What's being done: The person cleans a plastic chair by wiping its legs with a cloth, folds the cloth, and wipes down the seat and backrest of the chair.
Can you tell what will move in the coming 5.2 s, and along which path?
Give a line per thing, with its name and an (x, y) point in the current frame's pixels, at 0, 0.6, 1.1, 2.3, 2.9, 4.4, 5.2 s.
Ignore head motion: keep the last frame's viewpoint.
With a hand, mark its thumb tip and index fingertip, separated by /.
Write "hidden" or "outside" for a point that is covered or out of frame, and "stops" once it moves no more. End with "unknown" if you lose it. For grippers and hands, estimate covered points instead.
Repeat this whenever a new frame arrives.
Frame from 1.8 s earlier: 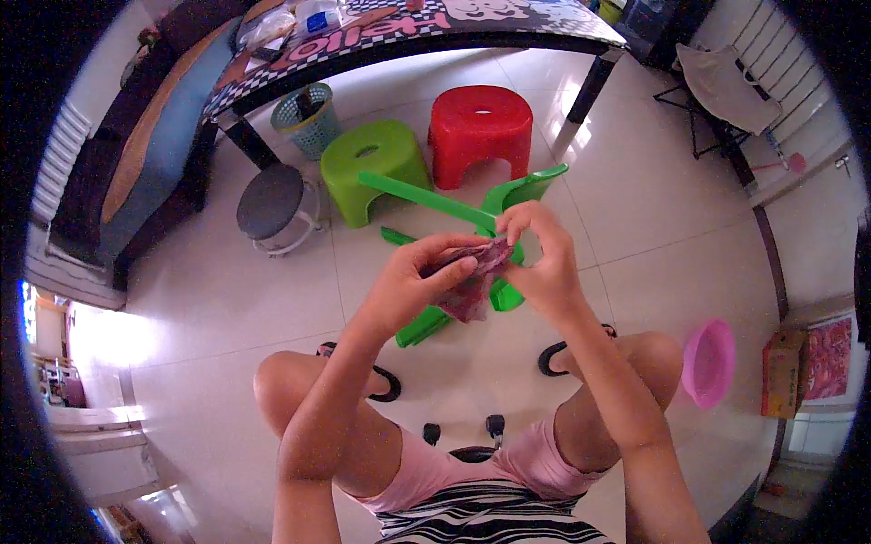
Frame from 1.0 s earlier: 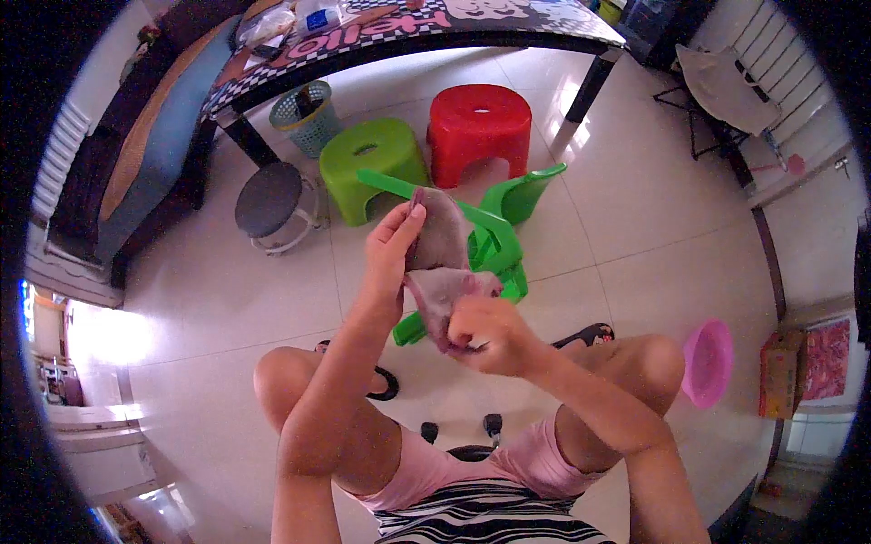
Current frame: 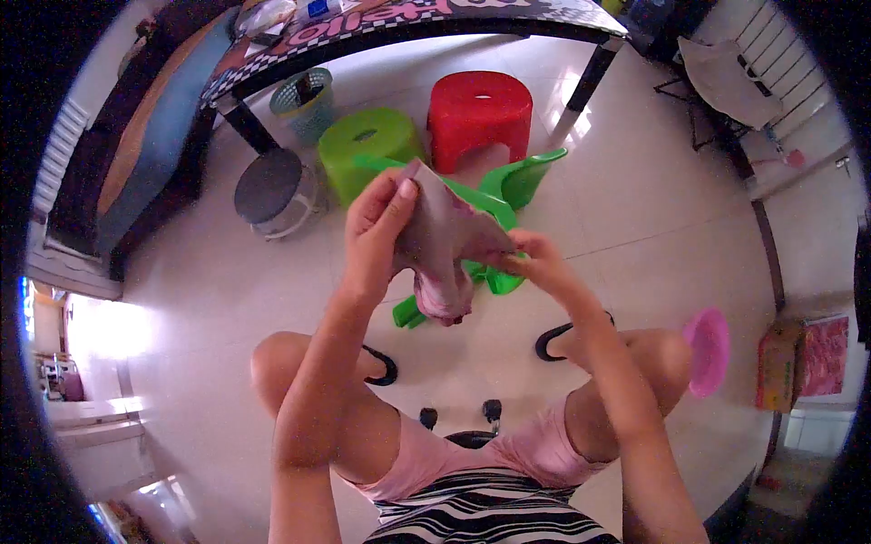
pink and grey cloth: (445, 238) (479, 258) (479, 297) (478, 337) (480, 336) (494, 328) (485, 308)
left hand: (407, 184)/(425, 179) (410, 212)/(411, 206) (425, 272)/(427, 274) (439, 334)/(437, 332) (446, 333)/(434, 323) (473, 313)/(481, 315) (449, 284)/(470, 290)
right hand: (496, 268)/(489, 246) (563, 257)/(564, 244) (549, 291)/(543, 292) (514, 344)/(515, 340) (506, 342)/(524, 342) (516, 316)/(500, 310) (510, 295)/(498, 291)

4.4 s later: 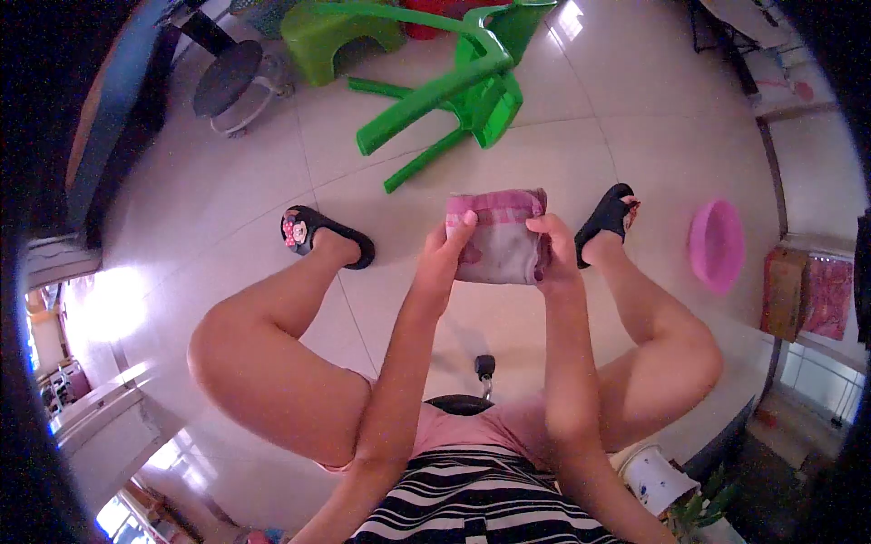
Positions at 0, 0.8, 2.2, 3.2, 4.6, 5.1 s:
pink and grey cloth: (497, 237) (485, 207) (539, 186) (503, 86) (511, 82) (319, 215)
green plastic chair with backrest: (479, 79) (479, 79) (479, 79) (476, 110) (478, 109) (486, 104)
left hand: (464, 214)/(477, 217) (421, 168)/(459, 177) (362, 218)/(391, 176) (332, 221)/(352, 196) (325, 226)/(344, 200) (340, 226)/(359, 205)
right hand: (532, 221)/(506, 210) (529, 186)/(507, 180) (588, 144)/(542, 146) (494, 95)/(516, 85) (505, 91)/(531, 84) (324, 237)/(338, 208)

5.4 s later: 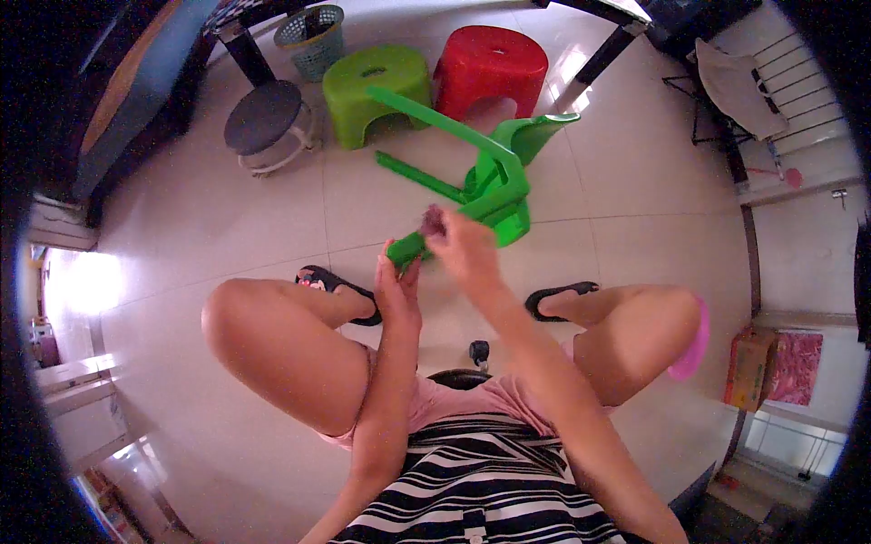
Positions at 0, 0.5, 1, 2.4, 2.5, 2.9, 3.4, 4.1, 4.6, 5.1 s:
pink and grey cloth: (431, 223) (529, 190) (388, 256) (506, 191) (500, 192) (388, 249) (408, 248) (468, 289) (467, 296) (464, 279)
left hand: (382, 256)/(393, 242) (379, 254)/(389, 238) (386, 263)/(396, 249) (384, 260)/(395, 246) (387, 259)/(398, 245) (392, 267)/(409, 257) (391, 260)/(411, 249) (444, 280)/(458, 273) (445, 323)/(429, 313) (447, 311)/(419, 307)
right hand: (431, 239)/(440, 223) (522, 188)/(538, 188) (387, 271)/(398, 252) (496, 187)/(518, 183) (490, 191)/(511, 188) (387, 263)/(401, 245) (398, 256)/(420, 232) (453, 292)/(472, 277) (456, 305)/(468, 285) (444, 283)/(458, 270)

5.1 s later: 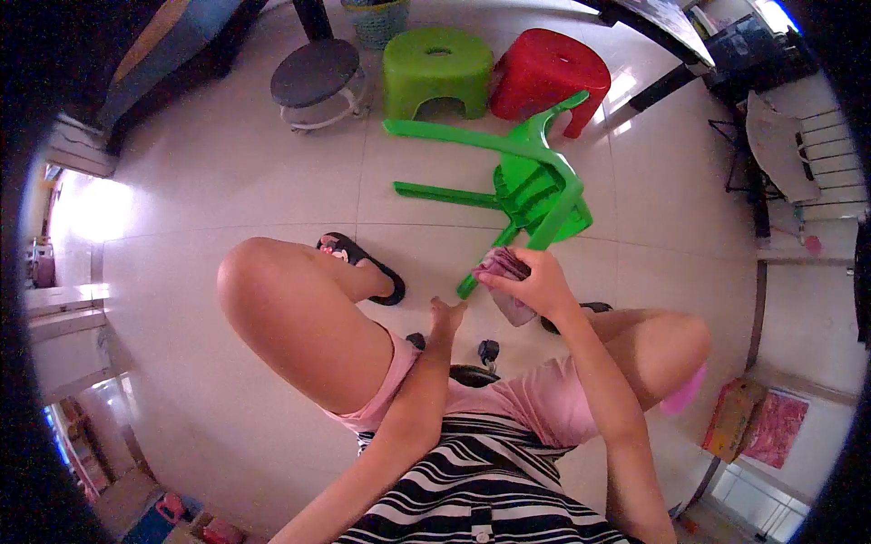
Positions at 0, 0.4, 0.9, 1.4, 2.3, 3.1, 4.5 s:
pink and grey cloth: (506, 279) (552, 266) (612, 291) (580, 318) (544, 318) (541, 335) (535, 306)
green plastic chair with backrest: (536, 188) (550, 185) (563, 197) (558, 213) (518, 207) (509, 217) (521, 246)
left hand: (464, 304)/(436, 294) (478, 289)/(483, 303) (485, 293)/(479, 304) (453, 276)/(444, 284) (429, 276)/(418, 287) (426, 313)/(406, 308) (424, 167)/(427, 188)
right hand: (488, 279)/(501, 268) (537, 266)/(547, 248) (605, 282)/(609, 264) (575, 306)/(574, 306) (533, 311)/(539, 311) (533, 336)/(545, 330) (524, 293)/(540, 291)

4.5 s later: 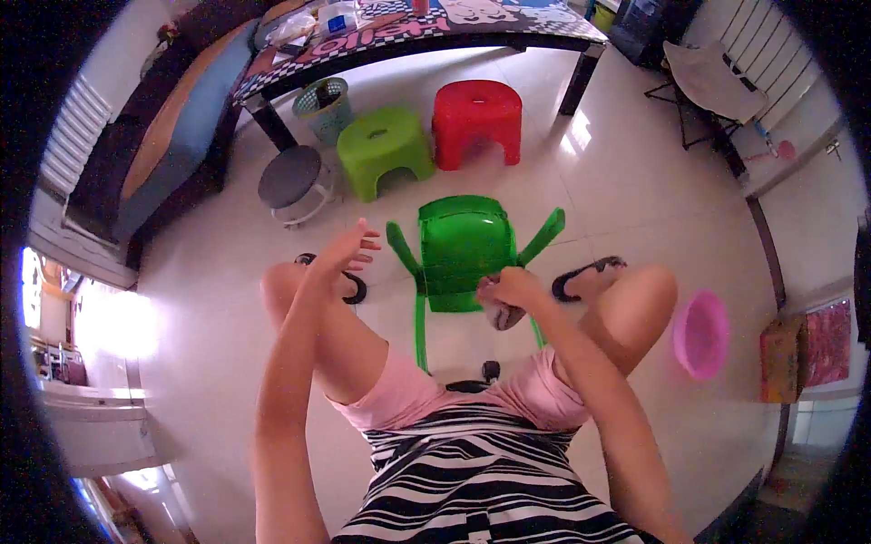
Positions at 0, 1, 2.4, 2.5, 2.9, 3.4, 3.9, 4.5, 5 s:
pink and grey cloth: (497, 305) (504, 226) (548, 283) (551, 288) (542, 283) (539, 259) (423, 225) (398, 263) (398, 279)
left hand: (366, 219)/(379, 236) (422, 228)/(437, 235) (404, 240)/(424, 261) (403, 241)/(423, 260) (400, 236)/(426, 258) (399, 248)/(427, 255) (400, 251)/(423, 253) (389, 245)/(407, 252) (387, 247)/(416, 249)
right hand: (480, 295)/(499, 292) (506, 206)/(505, 218) (564, 257)/(555, 260) (564, 263)/(556, 265) (552, 262)/(547, 264) (528, 259)/(542, 249) (432, 235)/(439, 218) (416, 268)/(419, 256) (421, 282)/(415, 271)

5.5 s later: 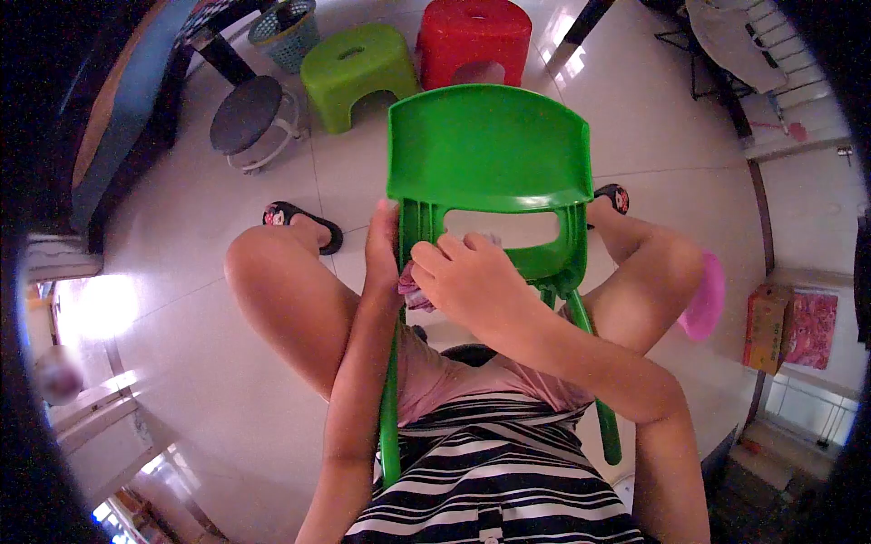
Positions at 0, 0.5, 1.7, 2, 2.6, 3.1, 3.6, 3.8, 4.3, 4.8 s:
pink and grey cloth: (414, 288) (457, 292) (563, 261) (620, 209) (583, 213) (583, 266) (569, 203) (571, 207) (576, 258) (594, 262)
left hand: (382, 201)/(425, 204) (387, 199)/(426, 205) (391, 200)/(423, 204) (401, 201)/(426, 205) stops
right hand: (436, 286)/(434, 277) (482, 292)/(471, 276) (572, 267)/(577, 244) (618, 197)/(618, 193) (574, 203)/(586, 208) (580, 261)/(593, 256) (566, 206)/(580, 199) (566, 210)/(580, 203) (571, 252)/(586, 252) (587, 253)/(600, 252)

